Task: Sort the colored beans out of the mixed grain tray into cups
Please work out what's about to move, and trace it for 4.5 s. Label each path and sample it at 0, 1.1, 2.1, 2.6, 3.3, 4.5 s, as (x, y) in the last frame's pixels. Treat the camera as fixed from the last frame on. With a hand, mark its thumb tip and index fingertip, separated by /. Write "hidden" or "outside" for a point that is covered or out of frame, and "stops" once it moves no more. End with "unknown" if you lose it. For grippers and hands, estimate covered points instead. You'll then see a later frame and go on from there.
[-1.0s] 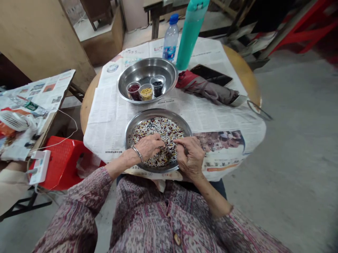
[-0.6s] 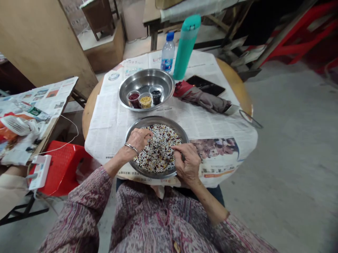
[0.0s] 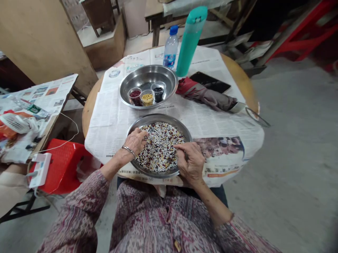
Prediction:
left hand: (145, 142)/(147, 137) (164, 166)/(169, 159) (148, 147)/(147, 142) (164, 143)/(170, 143) (147, 150)/(147, 146) (155, 148)/(158, 149)
right hand: (179, 149)/(173, 148) (180, 150)/(174, 148) (180, 149)/(174, 149) (180, 150)/(174, 149) (179, 149)/(173, 149) (194, 124)/(191, 122)

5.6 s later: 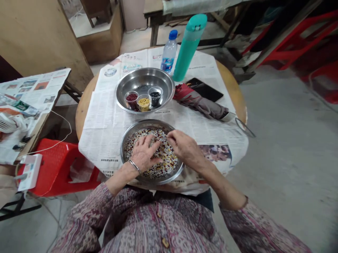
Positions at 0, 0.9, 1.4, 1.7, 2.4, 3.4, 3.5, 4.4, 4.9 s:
left hand: (161, 159)/(160, 144) (131, 153)/(138, 148) (131, 153)/(139, 151) (133, 153)/(140, 151) (133, 153)/(140, 149) (133, 154)/(137, 150) (132, 154)/(136, 151) (130, 153)/(131, 144) (129, 152)/(130, 144)
right hand: (170, 139)/(168, 141) (140, 156)/(136, 149) (160, 142)/(154, 140) (156, 166)/(155, 169) (144, 145)/(140, 140) (149, 143)/(148, 138) (143, 151)/(141, 145) (134, 142)/(134, 135) (158, 159)/(158, 161)

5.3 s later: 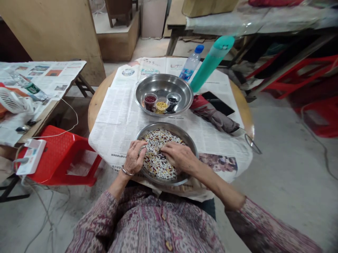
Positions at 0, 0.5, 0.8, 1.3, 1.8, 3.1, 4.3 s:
right hand: (164, 153)/(162, 155) (154, 155)/(149, 155) (150, 166)/(144, 167) (159, 150)/(156, 146) (145, 164)/(140, 164) (157, 147)/(155, 148) (155, 164)/(149, 163)

